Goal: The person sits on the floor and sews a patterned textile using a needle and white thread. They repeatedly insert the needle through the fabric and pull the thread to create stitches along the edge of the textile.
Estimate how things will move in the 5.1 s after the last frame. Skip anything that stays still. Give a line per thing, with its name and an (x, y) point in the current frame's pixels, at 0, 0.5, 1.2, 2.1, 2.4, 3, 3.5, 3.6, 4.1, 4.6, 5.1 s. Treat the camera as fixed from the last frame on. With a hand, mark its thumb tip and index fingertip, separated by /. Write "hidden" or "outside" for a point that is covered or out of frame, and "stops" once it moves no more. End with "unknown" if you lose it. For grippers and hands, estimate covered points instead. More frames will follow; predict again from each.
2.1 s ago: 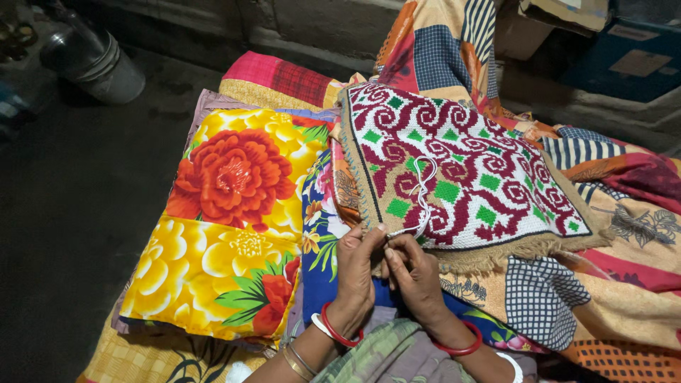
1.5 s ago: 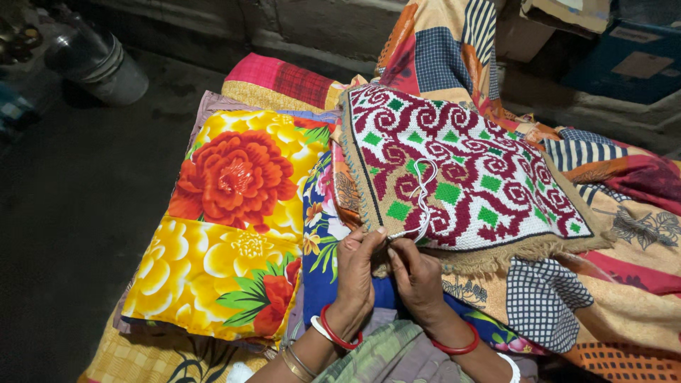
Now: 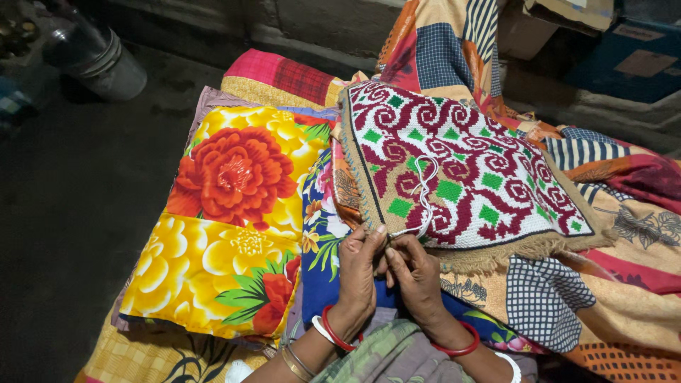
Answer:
needle with white thread: (422, 203) (422, 205) (421, 203) (421, 203) (420, 196) (416, 191) (422, 181) (445, 165) (408, 209) (408, 211) (416, 194)
left hand: (379, 228)/(385, 238) (381, 229)/(383, 243) (378, 228)/(383, 235) (379, 229)/(386, 234) (379, 228)/(388, 225) (388, 243)/(391, 234) (390, 248)/(389, 239) (390, 247)/(389, 241) (391, 249)/(390, 240) stops
right hand: (389, 251)/(390, 251) (388, 251)/(389, 249) (388, 252)/(388, 247) (389, 257)/(394, 240) (390, 246)/(392, 219) (387, 206)/(387, 208) (490, 70)/(490, 73) (562, 50)/(556, 51) (415, 216)/(405, 205) (407, 213)/(406, 211) (438, 161)/(437, 165)

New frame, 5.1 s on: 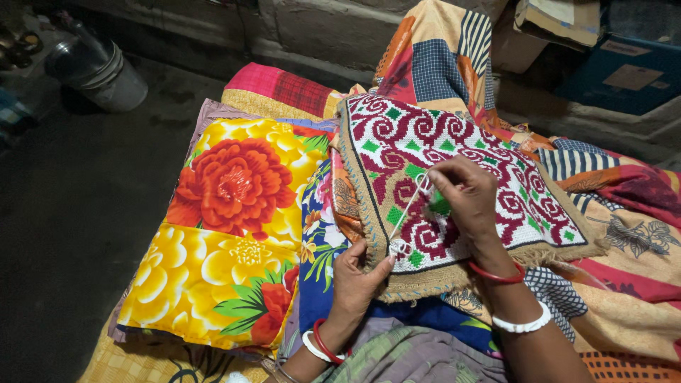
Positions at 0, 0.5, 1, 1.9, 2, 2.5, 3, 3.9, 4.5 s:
needle with white thread: (413, 202) (447, 184) (453, 179) (376, 223) (376, 222) (382, 224) (380, 230) stops
left hand: (393, 259)/(388, 251) (395, 261)/(390, 246) (393, 260)/(390, 247) (386, 248)/(371, 238) (359, 269)/(363, 240) (372, 235)/(385, 242) (377, 232)/(389, 240) (376, 233)/(386, 243) (375, 234)/(383, 248)
right hand: (434, 170)/(433, 174) (505, 124)/(505, 127) (505, 123)/(500, 125) (347, 300)/(334, 294) (353, 294)/(338, 287) (399, 265)/(395, 267) (400, 285)/(396, 290) (395, 258)/(390, 261) (392, 255)/(390, 261)

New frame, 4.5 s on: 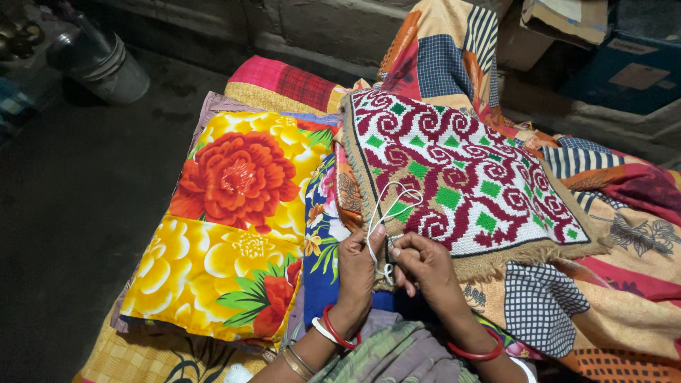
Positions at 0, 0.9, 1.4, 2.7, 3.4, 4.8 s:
needle with white thread: (383, 226) (384, 224) (383, 225) (406, 223) (437, 213) (429, 212)
right hand: (395, 251)/(393, 256) (395, 265)/(397, 249) (398, 245)/(394, 225) (448, 230)/(435, 218) (470, 200)/(468, 202) (431, 216)/(432, 211)

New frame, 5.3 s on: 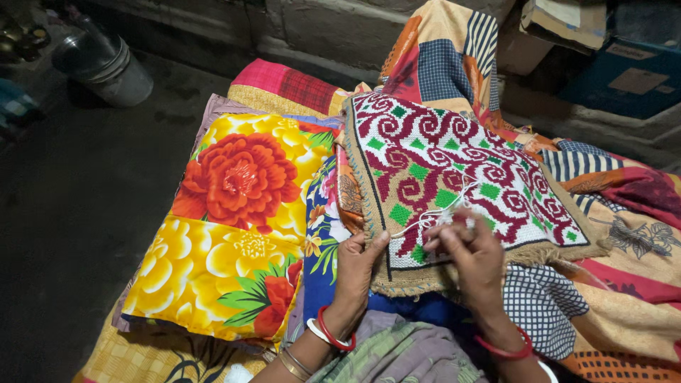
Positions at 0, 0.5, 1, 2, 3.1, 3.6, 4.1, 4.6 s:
needle with white thread: (434, 216) (435, 218) (435, 217) (437, 216) (435, 214) (434, 212) (417, 219) (424, 218)
right hand: (448, 231)/(450, 210) (403, 258)/(396, 259) (402, 255)/(395, 255) (398, 252)/(393, 253) (399, 265)/(399, 252) (400, 250)/(402, 221) (432, 208)/(427, 191) (396, 227)/(398, 226)

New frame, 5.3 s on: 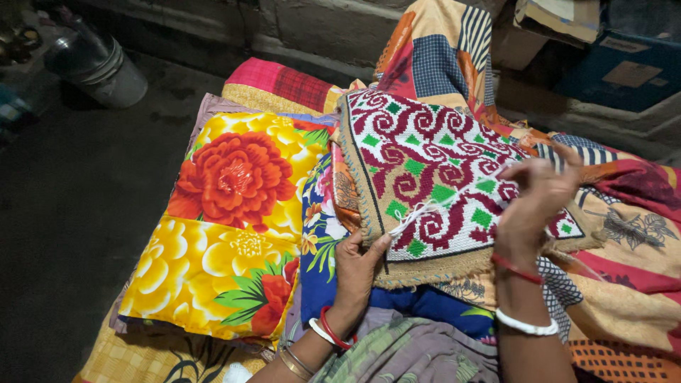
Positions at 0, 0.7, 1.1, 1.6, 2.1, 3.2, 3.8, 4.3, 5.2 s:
needle with white thread: (436, 207) (414, 215) (426, 207) (457, 203) (454, 213) (432, 221) (432, 221) (427, 224) (426, 216)
left hand: (387, 239)/(389, 229) (388, 239)/(389, 232) (382, 237)/(388, 233) (380, 236)/(386, 240) (376, 234)/(385, 236) (376, 235)/(384, 246) (377, 236)/(388, 247) (382, 234)/(387, 228) (375, 231)/(386, 241)
right hand: (537, 163)/(547, 153) (409, 227)/(409, 218) (462, 184)/(460, 184) (519, 176)/(517, 177) (527, 185)/(526, 169) (394, 252)/(388, 254) (391, 250)/(386, 253) (430, 239)/(424, 211) (428, 221)/(430, 216)

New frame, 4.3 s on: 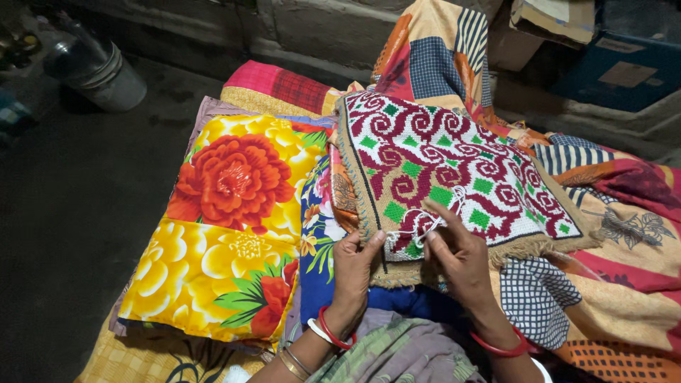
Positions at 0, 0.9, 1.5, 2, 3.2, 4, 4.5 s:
needle with white thread: (428, 223) (426, 216) (431, 221) (414, 235) (420, 221) stops
right hand: (430, 239)/(424, 211) (429, 220)/(430, 216) (407, 248)/(407, 243) (396, 304)/(380, 279) (402, 247)/(396, 248) stops

